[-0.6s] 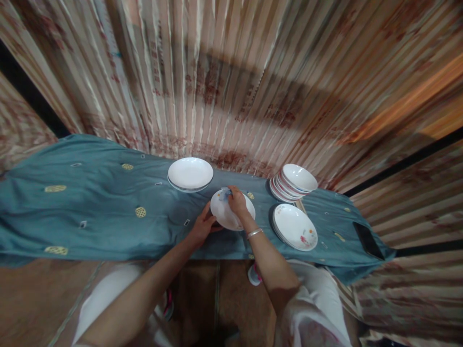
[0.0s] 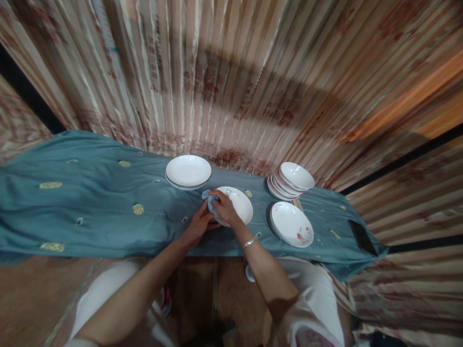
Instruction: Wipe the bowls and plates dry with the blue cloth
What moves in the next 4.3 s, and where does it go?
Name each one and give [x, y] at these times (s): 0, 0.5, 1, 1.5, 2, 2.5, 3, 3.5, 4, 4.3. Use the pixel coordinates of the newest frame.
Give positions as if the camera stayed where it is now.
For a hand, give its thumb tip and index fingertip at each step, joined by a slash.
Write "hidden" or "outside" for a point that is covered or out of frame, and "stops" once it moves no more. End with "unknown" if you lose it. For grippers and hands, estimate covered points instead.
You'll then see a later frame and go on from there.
blue cloth: [210, 200] [209, 207] [227, 228] [242, 220] [247, 205] [244, 196] [231, 191] [216, 194] [216, 213] [227, 223]
right hand: [215, 202]/[207, 196] [215, 214]/[208, 212] [230, 230]/[220, 227] [244, 228]/[235, 222] [249, 216]/[244, 206] [242, 204]/[238, 193] [225, 201]/[224, 190] [213, 204]/[209, 194] [222, 219]/[211, 213] [232, 227]/[222, 224]

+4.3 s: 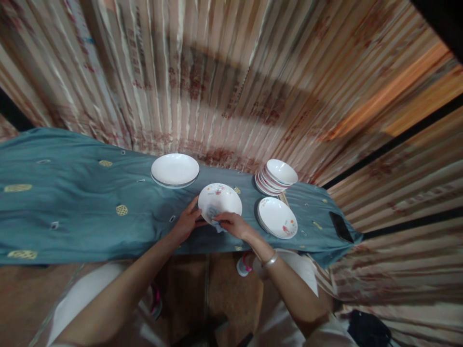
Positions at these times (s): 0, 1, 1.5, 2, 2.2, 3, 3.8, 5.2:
blue cloth: [216, 221] [226, 198] [205, 198] [207, 211] [215, 214] [227, 201] [205, 207] [221, 199]
left hand: [204, 209]/[200, 195] [204, 209]/[199, 197] [205, 209]/[199, 197] [203, 204]/[201, 196] [206, 207]/[200, 196] [206, 205]/[199, 193] [198, 199]/[199, 196] [206, 202]/[199, 196]
right hand: [221, 224]/[210, 221] [228, 201]/[224, 195] [207, 199]/[202, 192] [210, 216]/[202, 212] [221, 221]/[211, 219] [231, 207]/[223, 202] [210, 214]/[199, 209] [225, 203]/[217, 197]

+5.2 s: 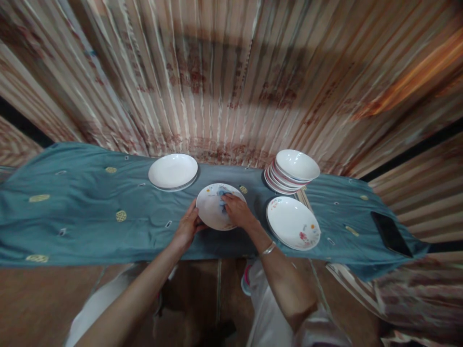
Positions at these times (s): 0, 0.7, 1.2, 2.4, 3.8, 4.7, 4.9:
blue cloth: [223, 200] [223, 223] [206, 223] [240, 199] [199, 201] [231, 214] [237, 208]
right hand: [227, 205]/[219, 198] [227, 226]/[219, 224] [208, 226]/[202, 220] [243, 198]/[238, 194] [204, 208]/[193, 202] [238, 223]/[227, 220] [242, 217]/[231, 211]

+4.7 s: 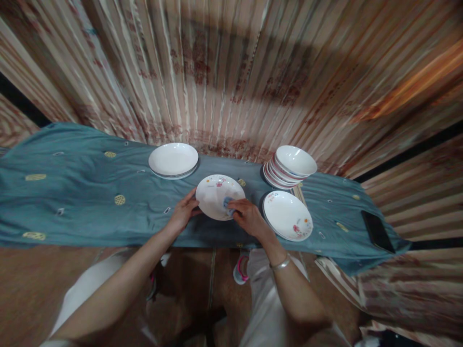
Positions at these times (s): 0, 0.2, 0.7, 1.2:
blue cloth: [229, 204] [235, 198] [237, 192] [243, 183]
left hand: [202, 201]/[201, 188] [203, 201]/[203, 192] [222, 226]/[223, 217] [225, 217]/[226, 216]
right hand: [234, 213]/[224, 209] [239, 207]/[229, 201] [240, 201]/[232, 193] [245, 188]/[240, 181]

